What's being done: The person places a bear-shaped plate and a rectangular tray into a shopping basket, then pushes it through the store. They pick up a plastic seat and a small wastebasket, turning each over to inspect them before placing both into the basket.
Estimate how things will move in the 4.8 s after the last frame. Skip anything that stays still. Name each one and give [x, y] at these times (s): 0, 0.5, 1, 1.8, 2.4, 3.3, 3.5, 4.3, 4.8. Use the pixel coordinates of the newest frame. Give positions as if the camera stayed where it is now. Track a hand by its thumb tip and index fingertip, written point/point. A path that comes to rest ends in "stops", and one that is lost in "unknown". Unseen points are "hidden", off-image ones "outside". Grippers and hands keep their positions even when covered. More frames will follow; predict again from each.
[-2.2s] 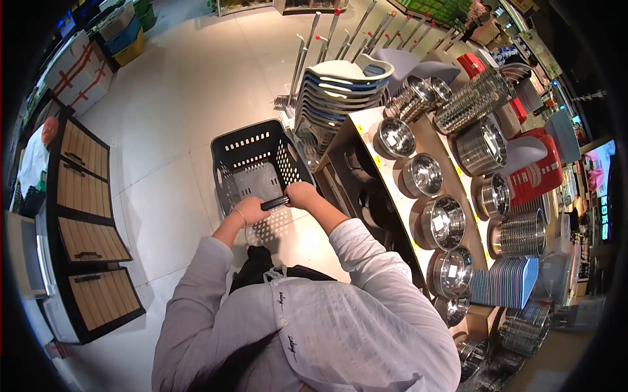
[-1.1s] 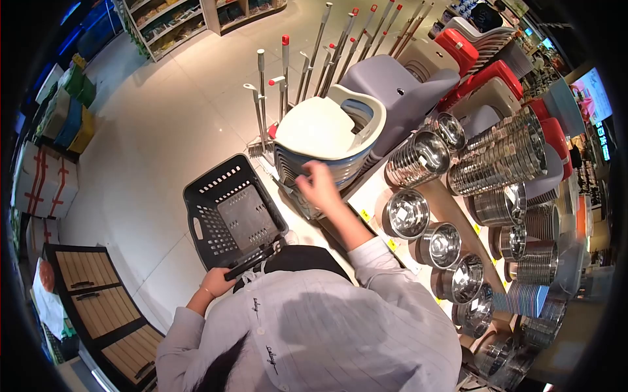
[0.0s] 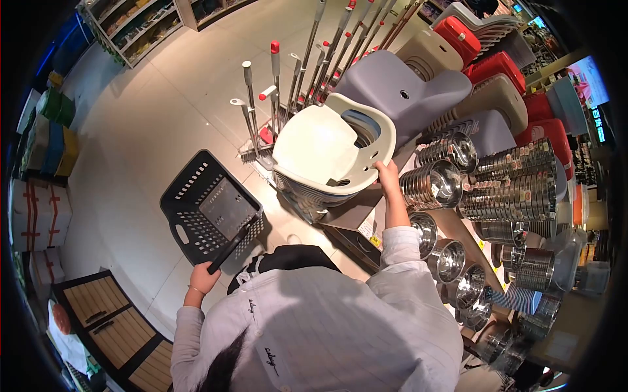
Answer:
black plastic wheeled shopping basket: [212, 208] [208, 205] [216, 214] [216, 214] [216, 214] [216, 214] [216, 214] [216, 214] [205, 223]
small cream plastic armchair: [329, 145] [343, 120] [305, 149] [192, 179] [153, 178] [179, 209] [177, 211] [182, 205] [150, 175]
left hand: [219, 271]/[215, 271] [215, 263]/[210, 263] [205, 195]/[210, 184] [143, 235]/[138, 225] [89, 213]/[75, 204] [169, 253]/[171, 248] [172, 256]/[173, 250] [171, 252]/[173, 247] [195, 251]/[188, 231]
right hand: [376, 163]/[374, 159] [432, 136]/[427, 132] [451, 154]/[437, 119] [286, 156]/[284, 143] [192, 203]/[188, 188] [203, 224]/[204, 223] [202, 225]/[206, 226] [217, 185]/[221, 177] [121, 128]/[120, 119]

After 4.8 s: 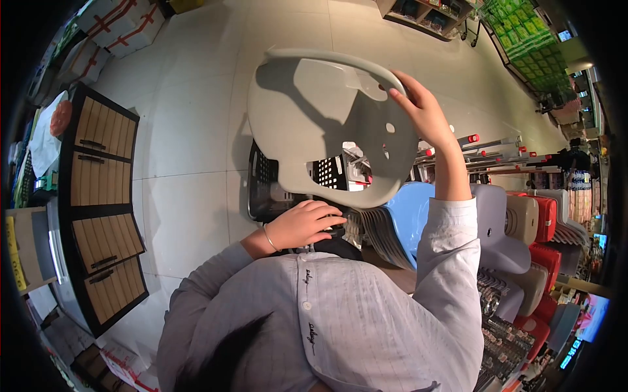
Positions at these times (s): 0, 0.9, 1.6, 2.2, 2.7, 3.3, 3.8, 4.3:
black plastic wheeled shopping basket: [292, 186] [290, 169] stops
small cream plastic armchair: [329, 127] [310, 159] [312, 159] [309, 162] [312, 145] [303, 138] [295, 161] [303, 162]
left hand: [329, 239]/[345, 222] [259, 189]/[256, 184] [263, 183]/[261, 177] [256, 187]/[246, 175] [247, 177]/[242, 172] [241, 186]/[242, 175] [239, 185]/[246, 177] [258, 155]/[266, 150]
right hand: [393, 90]/[390, 75] [298, 108]/[289, 101] [337, 113]/[340, 100] [356, 136]/[357, 131] [377, 118]/[380, 116] [396, 153]/[397, 145] [362, 199]/[369, 196] [355, 194]/[361, 193]

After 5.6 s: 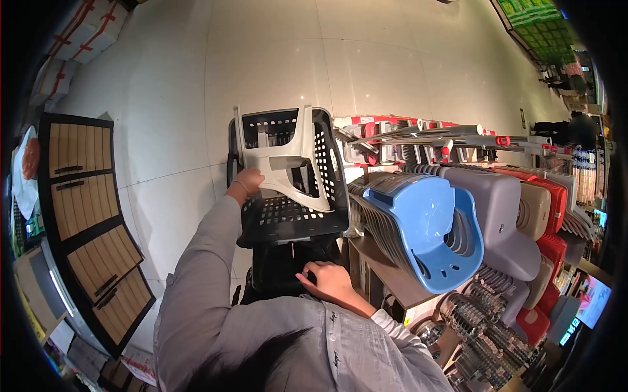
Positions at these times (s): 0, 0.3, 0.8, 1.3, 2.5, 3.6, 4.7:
black plastic wheeled shopping basket: [289, 186] [287, 181] [280, 176] [280, 178] [272, 211] stops
small cream plastic armchair: [281, 162] [279, 157] [283, 148] [286, 147] [286, 170] [285, 207] [273, 196]
left hand: [257, 188]/[258, 183] [257, 185]/[258, 177] [251, 178]/[256, 164] [265, 171]/[260, 170] [268, 154]/[269, 145] [241, 229]/[231, 207] [240, 204]/[237, 195]
right hand: [300, 276]/[310, 274] [302, 271]/[312, 266] [292, 257]/[303, 262] [284, 256]/[295, 262] [340, 249]/[376, 237] [347, 241]/[334, 238] [324, 240]/[314, 241]

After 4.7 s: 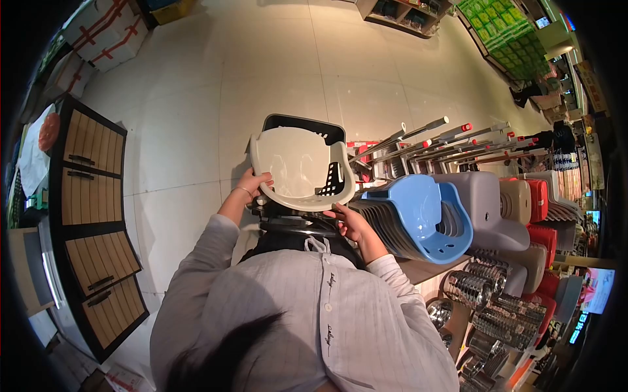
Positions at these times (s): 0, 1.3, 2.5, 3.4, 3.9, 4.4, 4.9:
black plastic wheeled shopping basket: [302, 165] [302, 165] [316, 162] [311, 159] [307, 143] [307, 141] [312, 132]
small cream plastic armchair: [298, 169] [312, 154] [304, 150] [304, 155] [303, 155] [302, 154] [303, 138]
left hand: [272, 173]/[268, 170] [274, 192]/[267, 165] [266, 171]/[265, 166] [271, 179]/[267, 179] [273, 179]/[269, 180] [269, 178]/[266, 182] [281, 174]/[277, 170]
right hand: [338, 204]/[330, 208] [334, 209]/[330, 207] [302, 229]/[311, 239] [301, 230]/[315, 237] [302, 236]/[316, 238] [307, 235]/[318, 233] [314, 204]/[322, 214]

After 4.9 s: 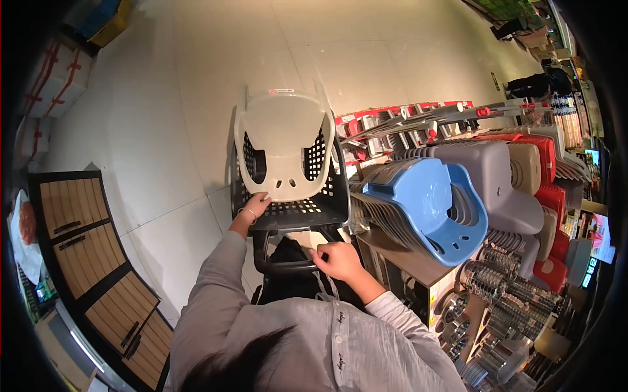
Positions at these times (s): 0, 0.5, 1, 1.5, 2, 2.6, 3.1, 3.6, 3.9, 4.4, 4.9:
black plastic wheeled shopping basket: [289, 179] [302, 176] [318, 134] [346, 82] [359, 56] [364, 11] [387, 1] [424, 13] [438, 17] [452, 23] [463, 21]
small cream plastic armchair: [282, 144] [304, 138] [321, 104] [341, 66] [356, 43] [373, 12] [396, 10] [429, 20] [440, 23] [451, 27] [462, 27]
left hand: [267, 196]/[261, 189] [287, 221]/[292, 209] [289, 184]/[281, 176] [294, 147]/[287, 141] [308, 103]/[299, 96] [318, 39]/[313, 35] [344, 17]/[342, 15] [378, 15]/[373, 13] [396, 13]/[392, 11] [415, 18]/[412, 17] [438, 22]/[433, 23]
right hand: [312, 253]/[324, 259] [305, 210]/[315, 218] [309, 170]/[322, 179] [316, 133]/[327, 141] [326, 97]/[334, 98] [330, 35]/[342, 44] [353, 16]/[359, 32] [385, 12]/[386, 29] [405, 11]/[405, 25] [422, 18]/[425, 31] [441, 28]/[446, 36]

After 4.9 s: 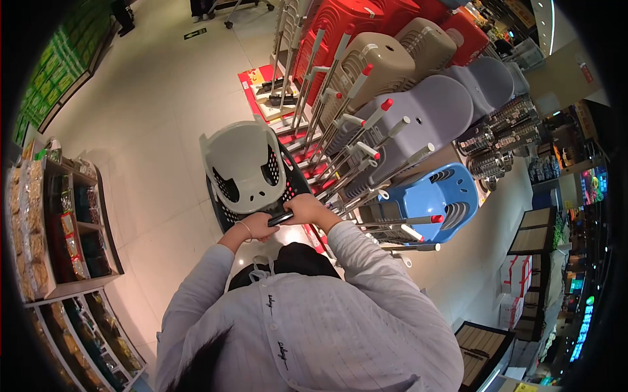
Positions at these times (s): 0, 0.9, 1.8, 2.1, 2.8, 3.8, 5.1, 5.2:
black plastic wheeled shopping basket: [255, 184] [244, 119] [221, 85] [218, 79] [218, 72] [241, 101] [257, 122] [256, 119]
small cream plastic armchair: [243, 167] [236, 104] [215, 70] [213, 66] [214, 61] [236, 88] [251, 102] [248, 100]
left hand: [280, 231]/[273, 231] [249, 160]/[243, 161] [231, 108]/[228, 111] [232, 101]/[226, 107] [228, 95]/[225, 100] [245, 127]/[237, 130] [251, 151]/[245, 149] [249, 149]/[243, 147]
right hand: [287, 223]/[292, 213] [259, 154]/[264, 146] [241, 107]/[245, 102] [241, 103]/[245, 98] [238, 95]/[241, 90] [252, 127]/[255, 119] [259, 150]/[261, 141] [258, 149]/[261, 139]

